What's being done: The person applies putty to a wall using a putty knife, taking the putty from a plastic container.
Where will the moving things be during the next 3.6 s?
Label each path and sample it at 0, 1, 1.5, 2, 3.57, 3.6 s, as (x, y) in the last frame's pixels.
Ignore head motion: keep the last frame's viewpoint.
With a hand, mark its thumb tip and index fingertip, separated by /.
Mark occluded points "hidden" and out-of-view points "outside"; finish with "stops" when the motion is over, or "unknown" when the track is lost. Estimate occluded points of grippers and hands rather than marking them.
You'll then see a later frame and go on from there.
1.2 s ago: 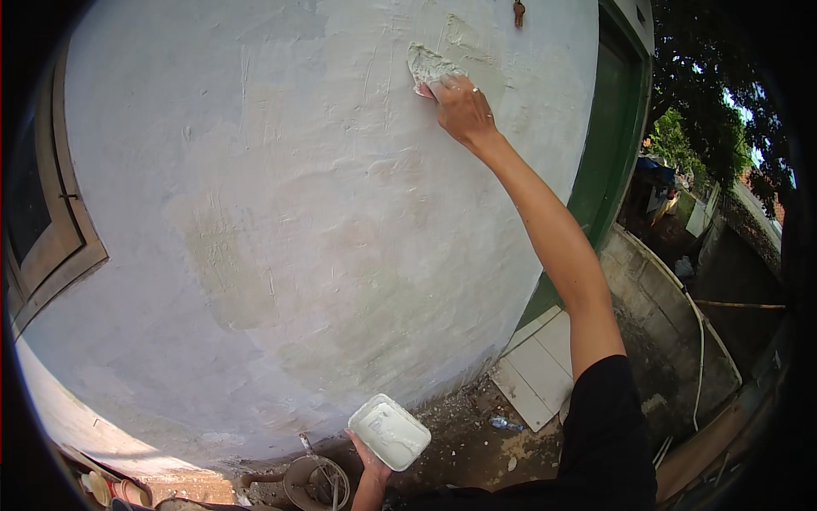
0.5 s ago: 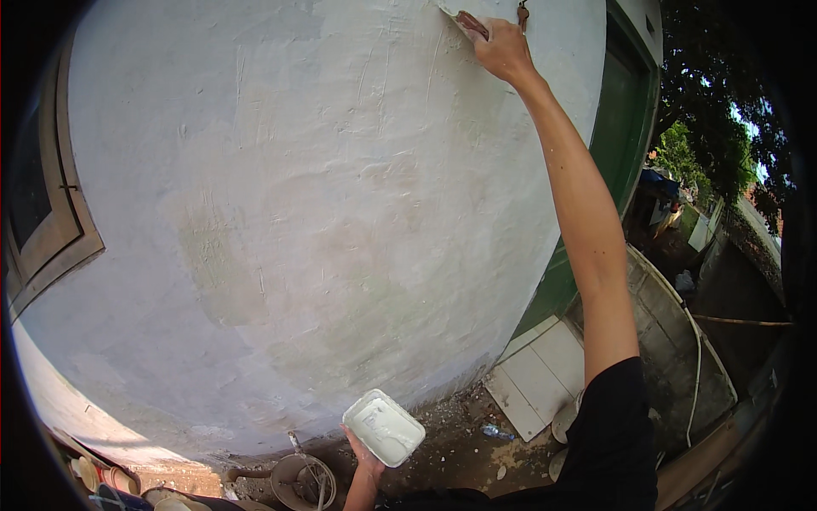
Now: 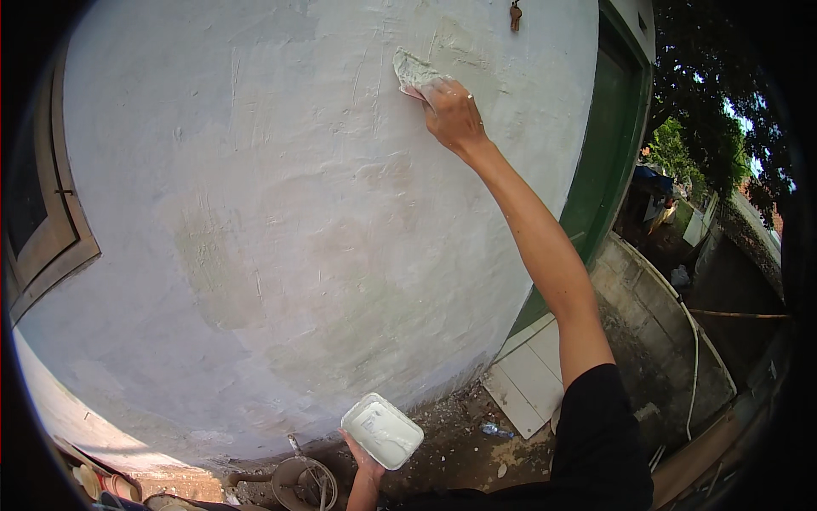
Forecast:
red putty knife: (416, 74) (414, 77) (403, 157) (421, 81) (420, 115) (428, 100)
right hand: (428, 98)/(422, 89) (434, 98)/(420, 85) (424, 178)/(409, 167) (437, 73)/(438, 60) (442, 139)/(431, 126) (450, 121)/(441, 109)

